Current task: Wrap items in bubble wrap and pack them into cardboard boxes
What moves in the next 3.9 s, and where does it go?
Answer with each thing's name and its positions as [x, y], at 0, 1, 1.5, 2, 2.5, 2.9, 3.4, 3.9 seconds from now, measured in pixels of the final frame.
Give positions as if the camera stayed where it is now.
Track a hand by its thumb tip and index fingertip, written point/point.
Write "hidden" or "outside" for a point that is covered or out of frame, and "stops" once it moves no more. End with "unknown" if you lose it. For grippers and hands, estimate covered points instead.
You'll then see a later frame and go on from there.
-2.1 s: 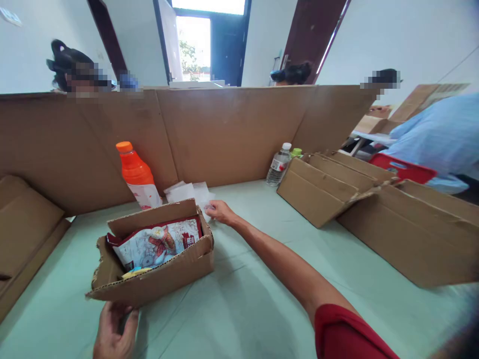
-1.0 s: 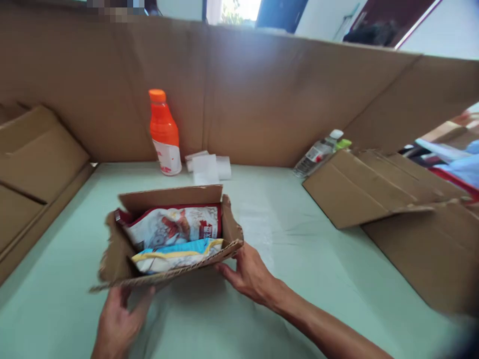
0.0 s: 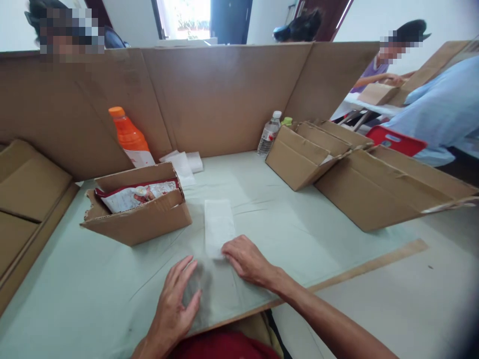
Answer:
cardboard box with white and blue snack bags: [138, 207] [138, 207] [138, 207] [138, 207] [139, 203] [138, 200] [151, 201] [205, 226]
bubble wrap sheet: [219, 227] [214, 257] [212, 260] [208, 262] [138, 199] [141, 203] stops
left hand: [194, 290]/[198, 265] [199, 279]/[200, 258] [195, 273]/[185, 254] [181, 268]/[177, 246] [115, 238]/[96, 215] [107, 232]/[59, 217] [133, 223]/[124, 216] [166, 256]/[161, 247]
right hand: [229, 256]/[222, 257] [223, 274]/[216, 270] [219, 271]/[214, 267] [215, 259]/[215, 261] [148, 193]/[153, 195] [156, 178]/[152, 180] [183, 211]/[184, 201] [241, 268]/[250, 214]

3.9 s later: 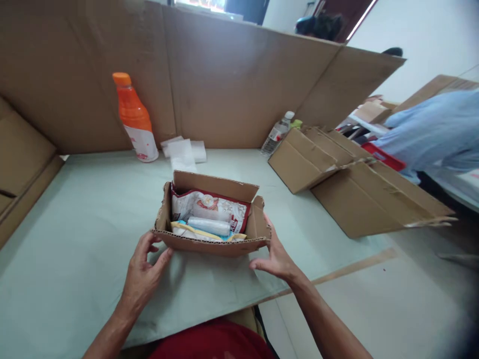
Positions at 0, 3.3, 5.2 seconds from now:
cardboard box with white and blue snack bags: [212, 219] [339, 206] [339, 206]
cardboard box with red and yellow snack bags: [6, 204] outside [150, 200]
left hand: [168, 247]/[161, 236] outside [139, 227]/[122, 221]
right hand: [245, 264]/[255, 211] [249, 264]/[245, 258] [198, 146]/[198, 149]

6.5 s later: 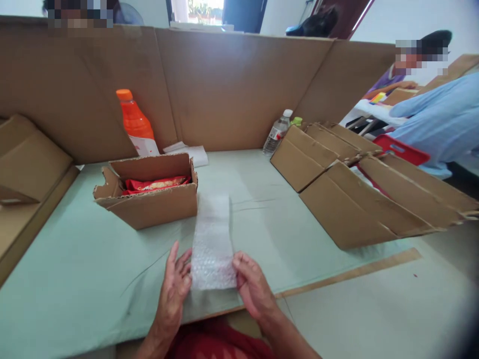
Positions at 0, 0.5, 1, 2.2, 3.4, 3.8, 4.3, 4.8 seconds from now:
bubble wrap sheet: [213, 244] [204, 310] [209, 241] [206, 247] [200, 260] [189, 271] [189, 217] [139, 185]
left hand: [186, 271]/[174, 245] [188, 329]/[196, 312] [192, 260]/[204, 267] [198, 265]/[204, 250] [193, 264]/[194, 248] [185, 278]/[173, 254] [150, 239]/[144, 210] [120, 223]/[120, 195]
right hand: [234, 259]/[239, 268] [220, 230]/[218, 218] [232, 288]/[231, 251] [226, 278]/[218, 264] [213, 277]/[209, 260] [208, 279]/[202, 269] [223, 231]/[219, 227] [175, 189]/[178, 193]

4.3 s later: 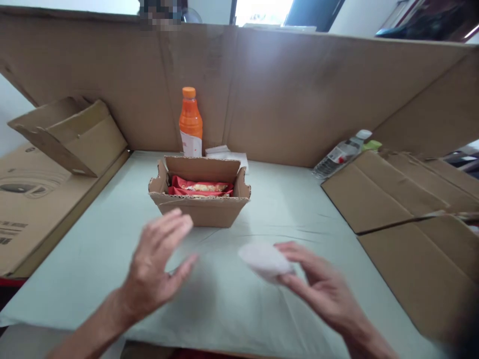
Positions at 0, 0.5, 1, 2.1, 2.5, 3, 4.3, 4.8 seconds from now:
cardboard box with red and yellow snack bags: [201, 193] [197, 197] [198, 192] [282, 214] [345, 202] [356, 198] [343, 193] [343, 193]
cardboard box with red and brown snack bags: [76, 136] [76, 136] [76, 136] hidden hidden hidden [74, 131] [135, 206]
bubble wrap sheet: [264, 259] [202, 205] [235, 225] [235, 225] hidden hidden hidden hidden
left hand: [190, 251]/[197, 223] [162, 223]/[173, 198] [155, 219]/[137, 193] [255, 221]/[238, 208] [320, 218]/[303, 195] [323, 216]/[319, 200] [64, 126]/[65, 117] [84, 249]/[93, 229]
right hand: [276, 271]/[270, 262] [219, 199]/[221, 205] [258, 189]/[255, 187] [300, 259]/[332, 228] [331, 233]/[376, 225] [341, 241]/[353, 231] unknown

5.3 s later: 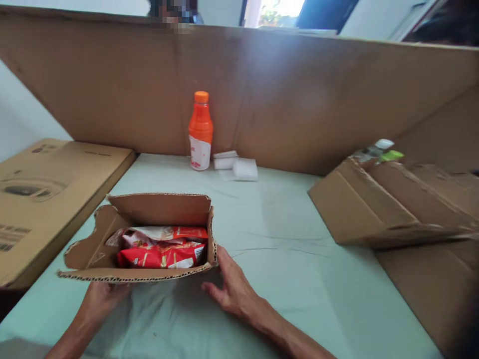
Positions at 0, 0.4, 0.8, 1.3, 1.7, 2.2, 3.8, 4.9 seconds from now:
cardboard box with red and brown snack bags: [146, 242] [196, 200] [187, 202] [193, 201] [192, 199] [192, 202] hidden [191, 202]
long bubble wrap strip: [245, 170] [245, 170] [249, 170] [266, 192] [276, 225] stops
curled bubble wrap piece: hidden hidden hidden [261, 176] [279, 225] [279, 225] [287, 150] [233, 165]
right hand: [207, 285]/[210, 244] [239, 237]/[232, 212] [258, 165]/[260, 166] [278, 204]/[279, 208] [301, 270]/[292, 267] [284, 215]/[277, 203] [290, 137]/[292, 143] [231, 238]/[230, 210]

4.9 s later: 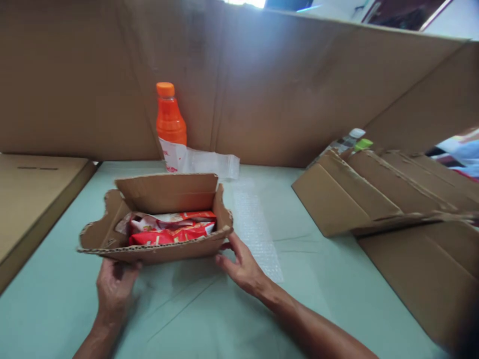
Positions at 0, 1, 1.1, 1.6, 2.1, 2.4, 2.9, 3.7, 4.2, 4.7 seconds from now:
cardboard box with red and brown snack bags: [161, 223] [144, 223] stops
long bubble wrap strip: [256, 227] [260, 252] [261, 282] outside outside outside outside outside outside outside
left hand: [139, 259]/[126, 254] [161, 354]/[152, 314] outside/[196, 345] [231, 356]/[228, 309] outside/[238, 337] outside/[231, 329] outside outside/[226, 335] outside/[226, 333] outside/[212, 319]
right hand: [215, 257]/[211, 223] [274, 292]/[261, 288] [280, 327]/[263, 321] outside outside outside outside outside/[250, 352] outside/[254, 319] outside/[227, 344]

